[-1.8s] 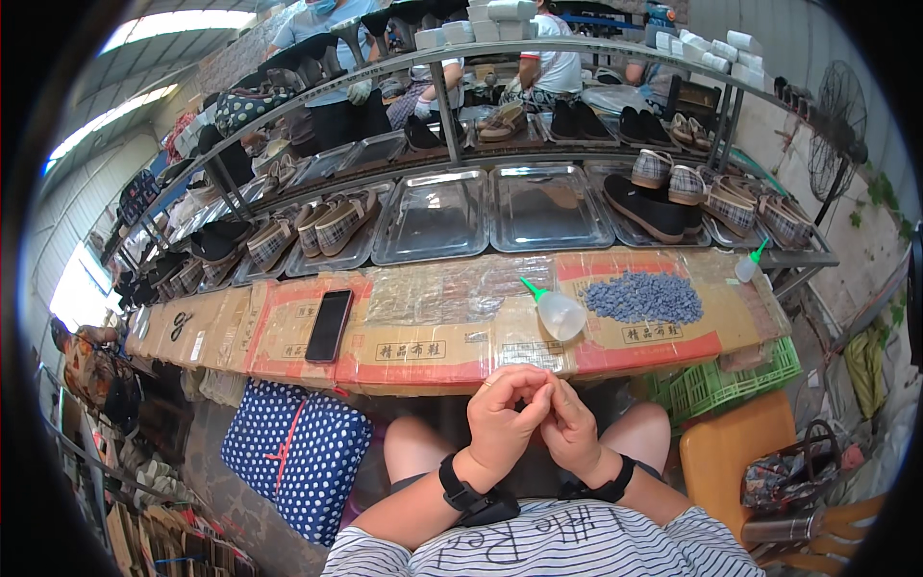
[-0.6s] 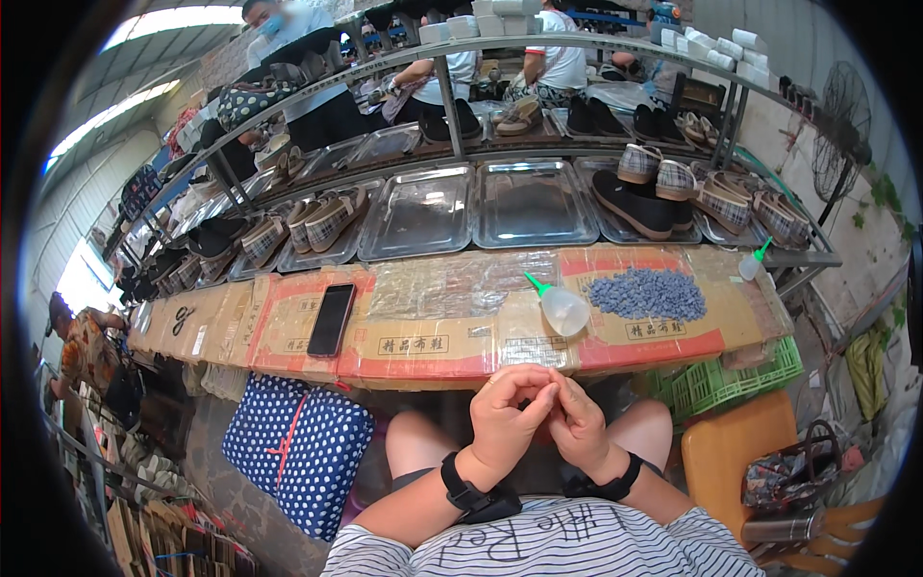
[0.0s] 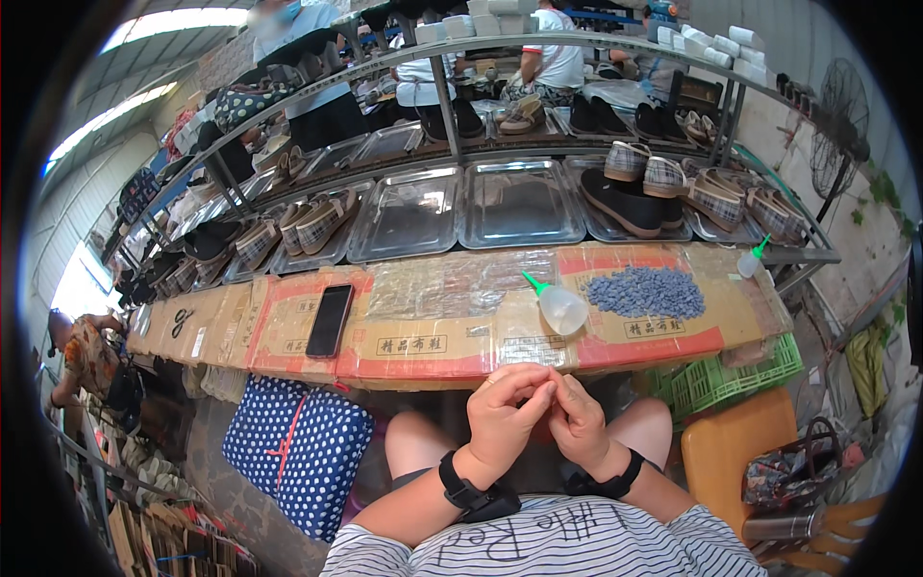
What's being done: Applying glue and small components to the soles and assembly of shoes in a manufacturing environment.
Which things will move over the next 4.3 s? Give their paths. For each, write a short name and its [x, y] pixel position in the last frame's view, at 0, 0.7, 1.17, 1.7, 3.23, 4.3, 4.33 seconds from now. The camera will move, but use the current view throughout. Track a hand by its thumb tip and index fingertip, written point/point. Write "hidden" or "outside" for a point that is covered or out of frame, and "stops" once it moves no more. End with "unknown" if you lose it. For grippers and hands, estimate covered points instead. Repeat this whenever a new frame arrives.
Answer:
left hand: [547, 386]/[546, 375] [548, 388]/[547, 379] [540, 383]/[526, 368] [532, 384]/[527, 364] [534, 387]/[528, 375] [521, 385]/[512, 371] [521, 385]/[512, 371]

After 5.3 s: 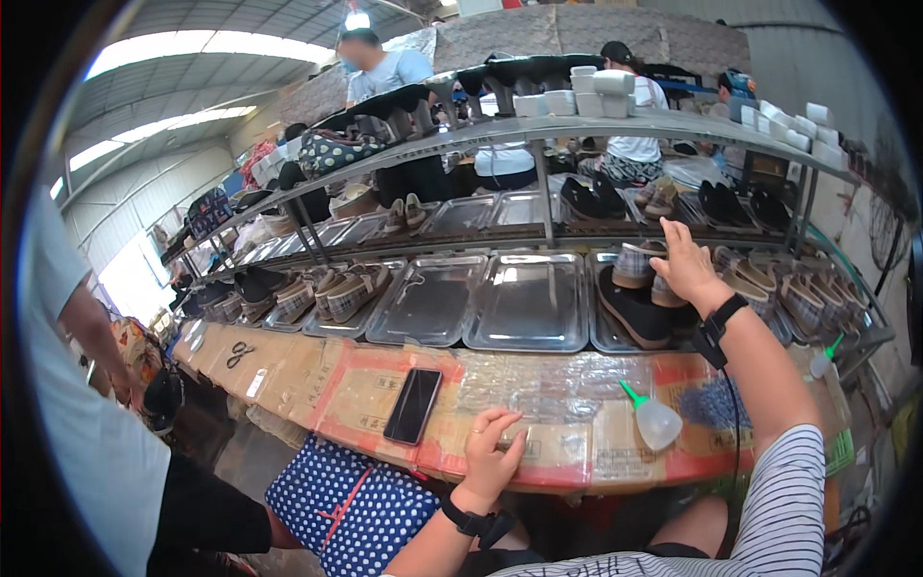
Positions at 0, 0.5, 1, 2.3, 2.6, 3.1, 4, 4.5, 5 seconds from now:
pair of plaid slip-on shoes: [649, 271] [625, 245] [506, 277] [503, 317] stops
pair of black slip-on shoes: [642, 310] [642, 310] [642, 310] [519, 386] [513, 410] [516, 421] [484, 472] stops
glue bottle with green nozzle: [655, 421] [655, 421] [655, 421] [655, 421] [655, 421] [670, 420] [636, 482] [630, 483] [629, 488]
left hand: [524, 431]/[521, 414] [521, 440]/[525, 429] [518, 439]/[523, 430] [459, 455]/[470, 453] [535, 443]/[504, 458] [508, 436]/[506, 437] [500, 478]/[502, 465] stops
right hand: [657, 263]/[666, 220] [599, 253]/[615, 240] [522, 321]/[514, 301] [534, 459]/[555, 440] [538, 500]/[539, 488] [687, 425]/[673, 400] [626, 508]/[647, 454] [618, 507]/[645, 456] [618, 510]/[643, 463]

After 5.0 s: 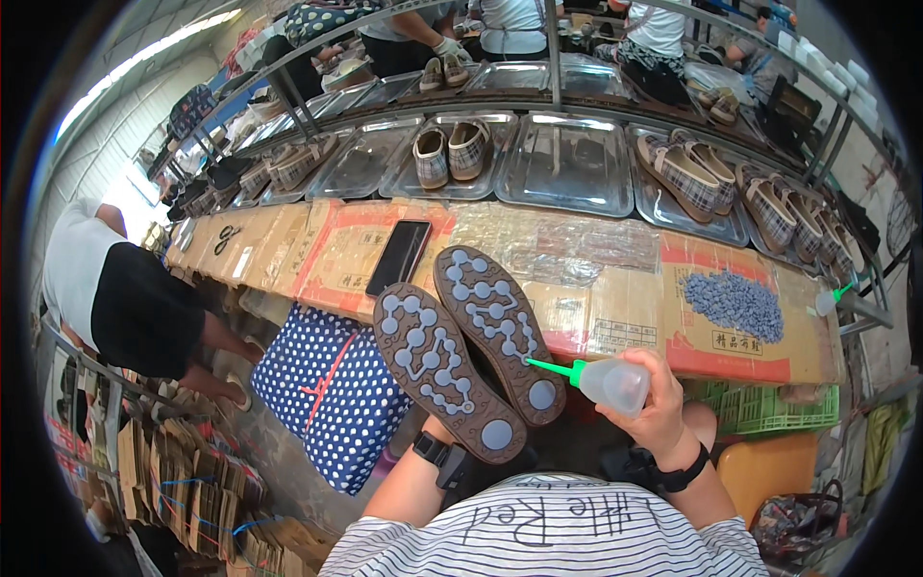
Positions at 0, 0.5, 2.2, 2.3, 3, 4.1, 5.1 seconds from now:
pair of black slip-on shoes: [470, 352] [474, 351] [473, 351] [473, 351] [483, 354] stops
glue bottle with green nozzle: [611, 382] [580, 406] [656, 302] stops
left hand: [480, 360]/[482, 348] [480, 366]/[481, 354] [478, 362]/[477, 352] [478, 362]/[477, 352] [491, 369]/[489, 359] [490, 375]/[487, 367] [496, 367]/[491, 360]
right hand: [598, 405]/[630, 355] [570, 435]/[594, 369] [704, 327]/[709, 321] [702, 324]/[706, 319] [627, 339]/[627, 331] [566, 385]/[554, 365] [710, 318]/[713, 310]

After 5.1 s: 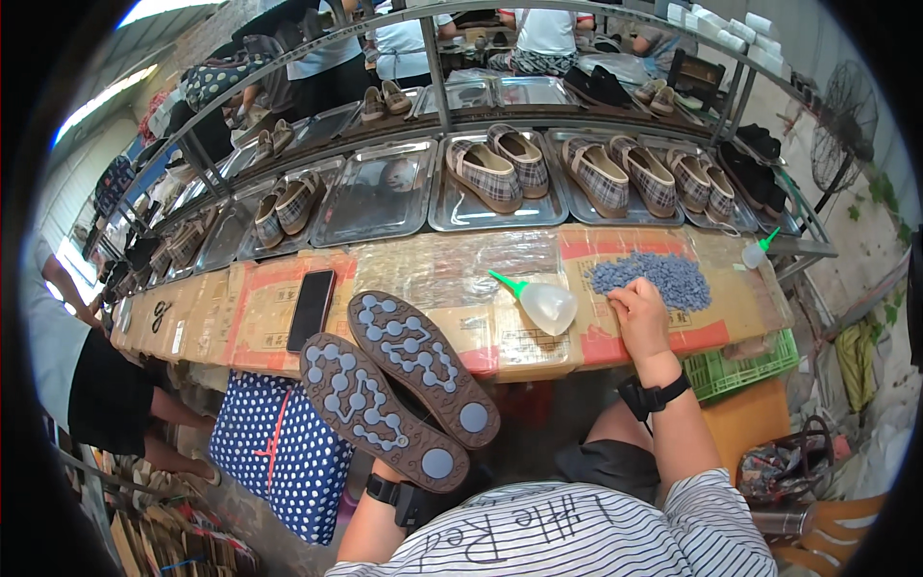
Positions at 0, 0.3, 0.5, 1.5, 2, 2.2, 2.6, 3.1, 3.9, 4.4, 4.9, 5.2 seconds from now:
pair of black slip-on shoes: [402, 389] [404, 389] [410, 385] [411, 383] [410, 384] [407, 386] [407, 383] [370, 363] [326, 186] stops
pair of black slip-on shoes: [753, 180] [753, 180] [753, 180] [753, 180] [753, 180] [753, 180] [753, 180] [753, 180] [753, 180] [753, 180] [733, 156] [719, 152]
left hand: [414, 398]/[410, 392] [415, 403]/[410, 397] [421, 407]/[415, 401] [412, 406]/[414, 398] [405, 404]/[416, 395] [402, 402]/[417, 393] [400, 404]/[417, 394] [359, 362]/[391, 345] [410, 272]/[418, 271] [428, 318]/[436, 316] [456, 321]/[460, 317] [454, 323]/[457, 320]
right hand: [615, 303]/[616, 295] [597, 315]/[599, 309] [484, 397]/[482, 389] [433, 446]/[416, 436] [469, 445]/[445, 438] [481, 435]/[457, 429] [449, 447]/[417, 433] [493, 429]/[468, 419] [659, 332]/[656, 319] [705, 221]/[707, 209] [740, 195]/[741, 176] [735, 195]/[737, 183]

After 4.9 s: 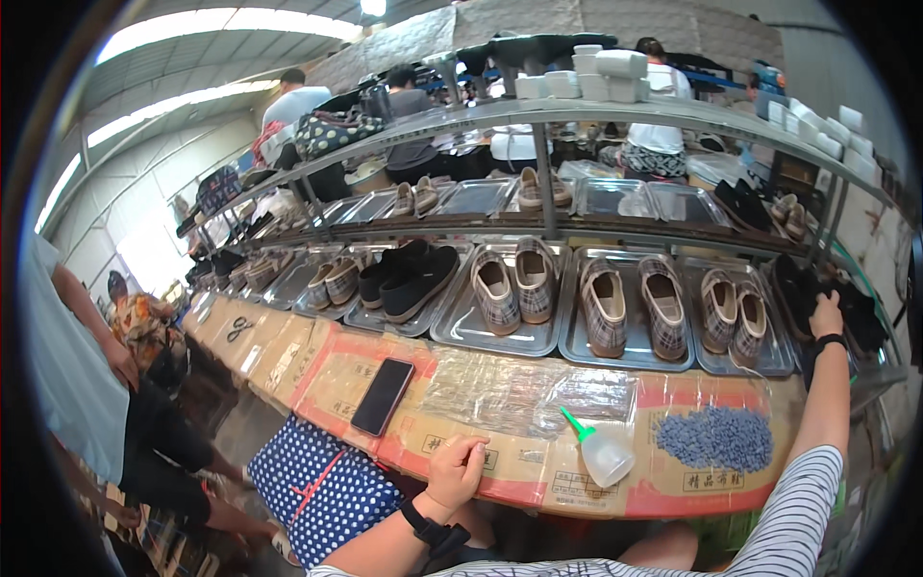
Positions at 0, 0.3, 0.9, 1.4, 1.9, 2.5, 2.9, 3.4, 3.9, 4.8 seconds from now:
pair of black slip-on shoes: [805, 293] [797, 287] [700, 240] [460, 491] [454, 490] [430, 492] [433, 492] hidden hidden hidden
glue bottle with green nozzle: [604, 456] [604, 456] [604, 456] [604, 456] [599, 444] [588, 492] [574, 515] [570, 526] [545, 533] [580, 478]
left hand: [477, 445]/[482, 442] [475, 447]/[479, 444] [474, 448]/[481, 448] [435, 476]/[441, 478] [444, 485]/[450, 478] [453, 484]/[459, 470] [454, 489]/[460, 475] unknown
right hand: [816, 319]/[819, 296] [811, 318]/[815, 303] [735, 279]/[747, 267] [457, 535]/[475, 523] [587, 490]/[595, 474] [564, 525]/[603, 473] [545, 546]/[582, 498] [544, 549]/[580, 509] [526, 559]/[553, 506] [555, 507]/[585, 459]

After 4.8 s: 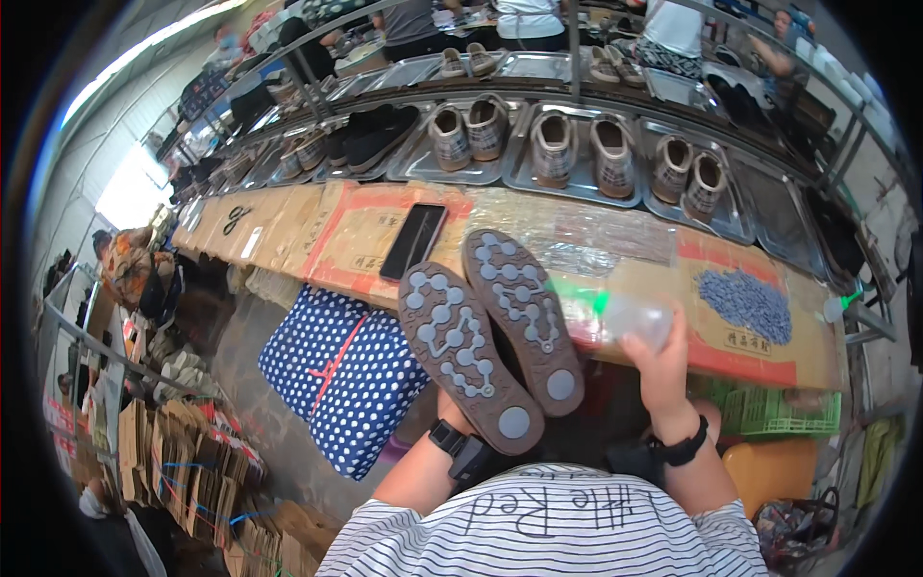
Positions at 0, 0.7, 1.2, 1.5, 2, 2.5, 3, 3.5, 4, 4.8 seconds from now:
glue bottle with green nozzle: [635, 317] [653, 293] stops
right hand: [617, 343]/[640, 297] [709, 313]/[713, 310] [692, 305]/[690, 302] [579, 345]/[577, 339] [552, 348]/[555, 343] [586, 368]/[576, 354] [707, 308]/[712, 302] [707, 305]/[707, 302] [505, 388]/[503, 382] [521, 411]/[503, 390]

